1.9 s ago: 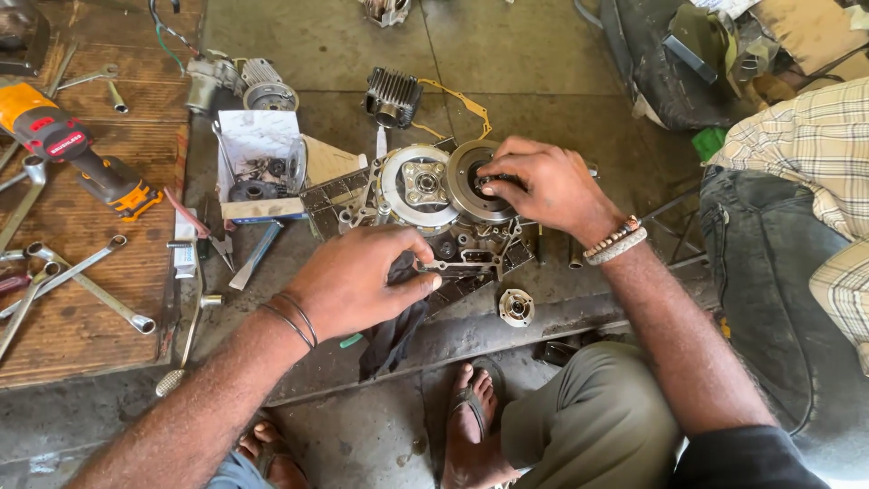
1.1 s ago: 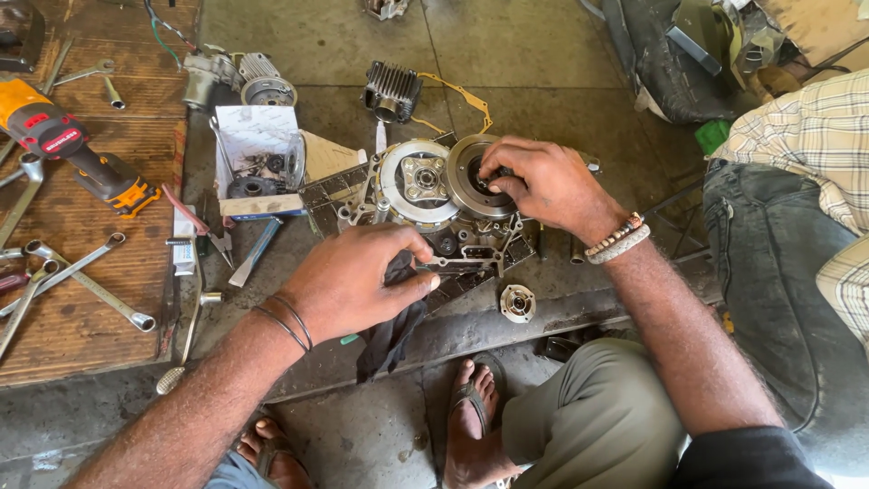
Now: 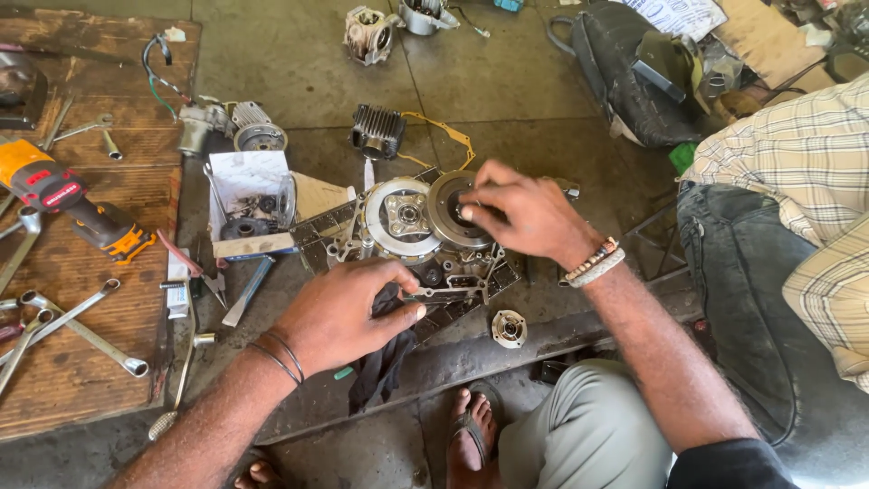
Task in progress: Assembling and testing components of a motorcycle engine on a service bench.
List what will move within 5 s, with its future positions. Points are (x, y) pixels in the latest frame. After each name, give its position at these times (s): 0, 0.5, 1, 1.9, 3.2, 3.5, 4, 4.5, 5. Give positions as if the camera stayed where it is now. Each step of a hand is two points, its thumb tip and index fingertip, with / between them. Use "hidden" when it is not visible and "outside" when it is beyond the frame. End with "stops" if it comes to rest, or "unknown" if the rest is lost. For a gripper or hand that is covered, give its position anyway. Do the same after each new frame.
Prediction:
black rag: (380, 367) (380, 367) (380, 367) (380, 367) (380, 367) (380, 367) (380, 367) (380, 367) (450, 133)
left hand: (418, 313)/(408, 291) (418, 313)/(408, 292) (423, 275)/(413, 253) (454, 262)/(441, 183) (461, 263)/(446, 175) (462, 266)/(445, 173) (460, 264)/(445, 175) (462, 263)/(444, 175) (457, 82)/(412, 39)
right hand: (472, 210)/(475, 202) (465, 210)/(478, 209) (472, 218)/(458, 202) (471, 222)/(456, 208) (465, 227)/(466, 210) (467, 221)/(468, 202) (464, 228)/(478, 209) (467, 230)/(466, 210) (494, 158)/(482, 141)

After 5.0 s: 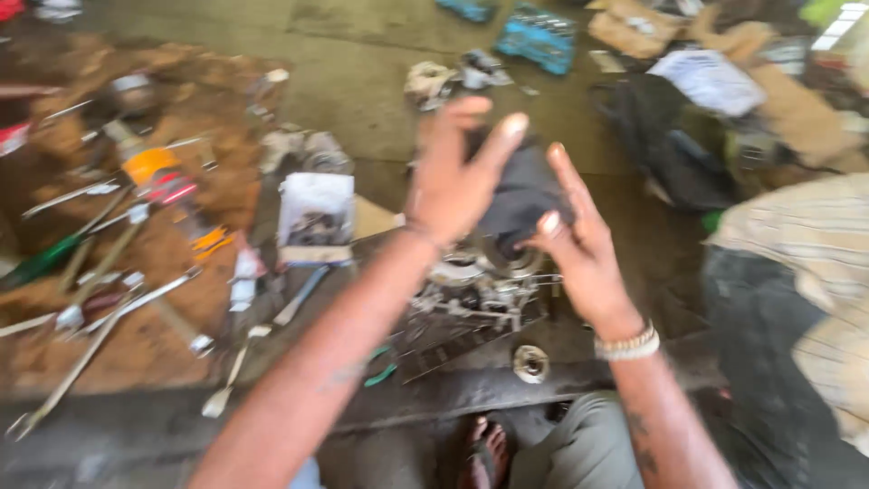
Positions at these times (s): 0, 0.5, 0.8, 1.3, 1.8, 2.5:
black rag: (520, 193) (500, 239) (333, 235) (419, 224) (344, 219) (211, 233)
left hand: (529, 154)/(495, 117) (493, 231)/(481, 187) (303, 141)/(346, 142) (428, 227)/(417, 179) (287, 176)/(349, 168) (228, 213)/(230, 193)
right hand: (551, 216)/(541, 201) (530, 244)/(530, 227) (407, 291)/(390, 250) (422, 235)/(419, 233) (342, 251)/(328, 205) (265, 255)/(262, 233)

